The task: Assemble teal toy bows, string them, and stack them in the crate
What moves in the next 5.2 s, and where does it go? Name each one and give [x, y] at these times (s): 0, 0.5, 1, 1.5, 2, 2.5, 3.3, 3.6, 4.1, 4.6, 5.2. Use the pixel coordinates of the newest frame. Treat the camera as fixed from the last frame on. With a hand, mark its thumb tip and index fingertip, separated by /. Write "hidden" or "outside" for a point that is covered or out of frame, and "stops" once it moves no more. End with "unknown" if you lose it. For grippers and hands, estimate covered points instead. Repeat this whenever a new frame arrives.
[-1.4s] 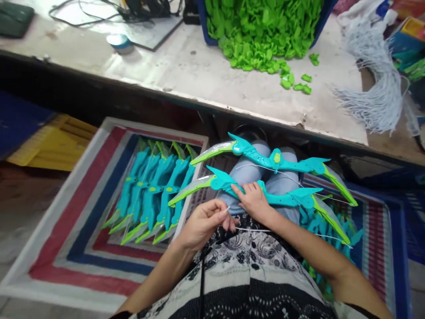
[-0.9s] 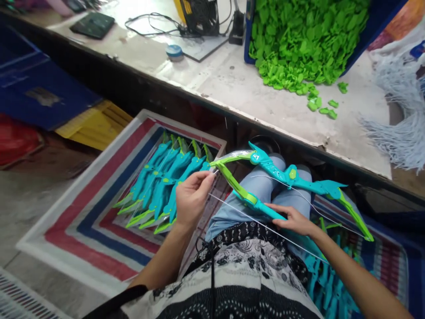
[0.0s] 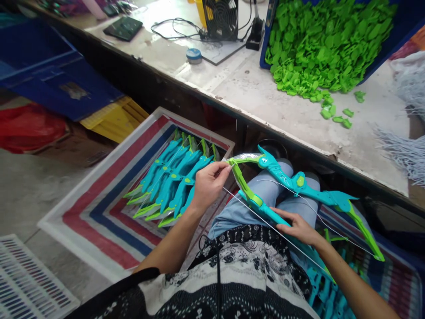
teal and green toy bow with white string: [280, 222] [281, 222] [282, 232] [284, 243] [279, 234] [264, 207] [277, 223] [281, 221] [289, 228] [283, 223] [283, 221]
left hand: [231, 167]/[232, 169] [233, 165]/[233, 169] [230, 172]/[228, 165] [224, 178]/[222, 171] [226, 164]/[230, 169] [218, 165]/[216, 168] [225, 173]/[223, 172] [222, 179]/[220, 180] [214, 188]/[215, 190] [196, 188]/[195, 183] [272, 184]/[266, 188]
right hand: [276, 226]/[266, 208] [275, 226]/[266, 209] [271, 212]/[266, 200] [222, 176]/[225, 179] [239, 155]/[235, 160] [221, 169]/[219, 171] [222, 170]/[219, 173] [222, 175]/[220, 179] [215, 186]/[215, 188] [274, 184]/[279, 169] [271, 177]/[274, 164]

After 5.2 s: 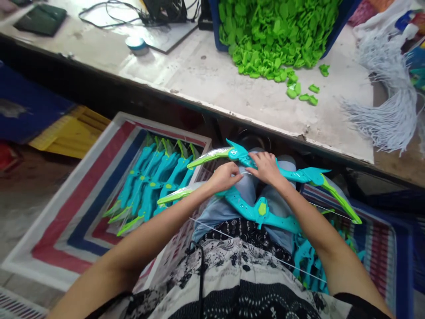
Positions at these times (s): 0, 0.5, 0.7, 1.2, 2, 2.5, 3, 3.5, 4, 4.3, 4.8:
teal and green toy bow with white string: [272, 167] [272, 168] [274, 172] [265, 172] [265, 172] [260, 185] [235, 189] [239, 183] [237, 179] [239, 180] [241, 181]
left hand: [244, 176]/[239, 181] [258, 175]/[257, 169] [232, 164]/[229, 170] [203, 131]/[204, 134] [202, 128]/[205, 132] [198, 144]/[197, 144] [194, 153]/[193, 150] [197, 151]/[202, 153] [174, 140]/[176, 142] [185, 145]/[187, 149] [185, 141]/[182, 149]
right hand: [247, 168]/[248, 154] [250, 165]/[247, 153] [253, 168]/[248, 159] [253, 170]/[249, 163] [253, 170]/[250, 163] [251, 177]/[249, 167] [190, 150]/[193, 152] [220, 88]/[213, 95] [185, 147]/[187, 150] [186, 146]/[184, 148] [185, 148]/[181, 149]

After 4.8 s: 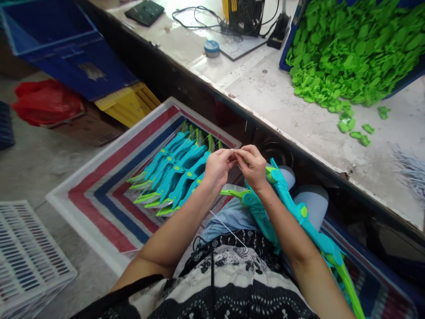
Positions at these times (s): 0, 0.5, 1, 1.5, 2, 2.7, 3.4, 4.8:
teal and green toy bow with white string: [270, 233] [270, 233] [270, 233] [270, 233] [295, 239] [284, 237] stops
teal and green toy bow with white string: [302, 214] [303, 213] [303, 214] [302, 215] [303, 222] [285, 195] [290, 193] [299, 196]
small green plastic cap: [365, 140] [365, 140] [365, 140] [365, 140] [365, 140] [365, 140] [365, 141] [296, 201]
left hand: [238, 148]/[231, 153] [245, 159]/[241, 157] [242, 160]/[241, 160] [172, 169]/[176, 169] [264, 222]/[274, 218] [267, 233]/[263, 226] [289, 193]/[288, 184] [303, 197]/[294, 193]
right hand: [236, 154]/[230, 153] [242, 154]/[240, 158] [245, 158]/[243, 163] [282, 181]/[280, 178] [295, 211]/[293, 197] [286, 174]/[282, 172] [361, 140]/[359, 139] [297, 199]/[306, 200]

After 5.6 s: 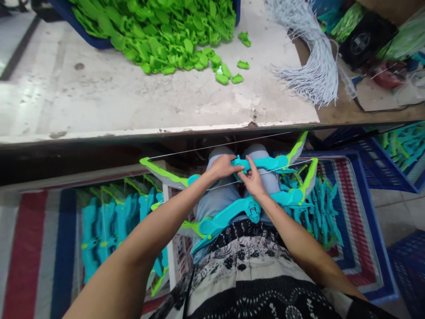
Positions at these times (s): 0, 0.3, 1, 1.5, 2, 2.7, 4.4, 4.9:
teal and green toy bow with white string: [252, 208] [252, 208] [252, 207] [254, 210] [252, 210] [253, 206] [230, 178] [135, 232]
teal and green toy bow with white string: [240, 166] [238, 168] [239, 170] [239, 170] [239, 170] [239, 170] [233, 167] [142, 221]
small green plastic cap: [237, 79] [237, 79] [252, 130] [257, 214] [255, 213] hidden [228, 177] [132, 233]
left hand: [242, 167]/[237, 164] [241, 169]/[237, 161] [241, 205]/[242, 198] [253, 206]/[253, 204] [251, 205]/[252, 207] [259, 212]/[250, 207] [223, 168]/[225, 164] unknown
right hand: [236, 173]/[244, 157] [239, 173]/[240, 158] [252, 118]/[248, 123] [255, 212]/[251, 211] [253, 213]/[248, 201] [252, 215]/[252, 197] [276, 199]/[272, 188] [202, 204]/[189, 199]

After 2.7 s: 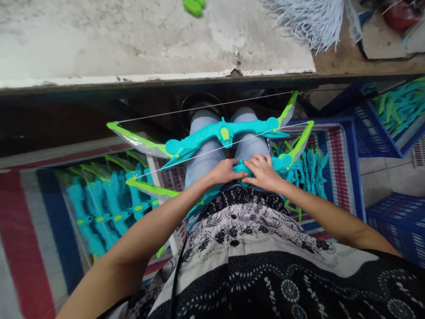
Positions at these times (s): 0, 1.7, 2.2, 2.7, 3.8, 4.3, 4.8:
teal and green toy bow with white string: [242, 170] [213, 136] [121, 200] [63, 241] [66, 240] [77, 229] [75, 229]
teal and green toy bow with white string: [224, 133] [217, 127] [126, 190] [59, 237] [69, 237] [80, 226] [78, 225]
small green plastic cap: hidden [210, 134] [116, 202] [59, 243] [64, 241] [74, 230] [73, 229]
left hand: [248, 174]/[239, 171] [206, 129]/[208, 125] unknown
right hand: [242, 179]/[241, 162] [263, 154]/[258, 140] [175, 155]/[157, 147] outside outside outside outside

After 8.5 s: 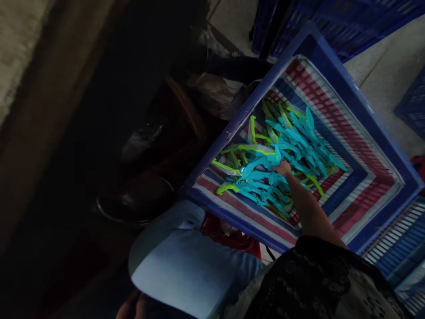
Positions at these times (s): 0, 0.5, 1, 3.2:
teal and green toy bow: [274, 159] [286, 165] [309, 175] outside

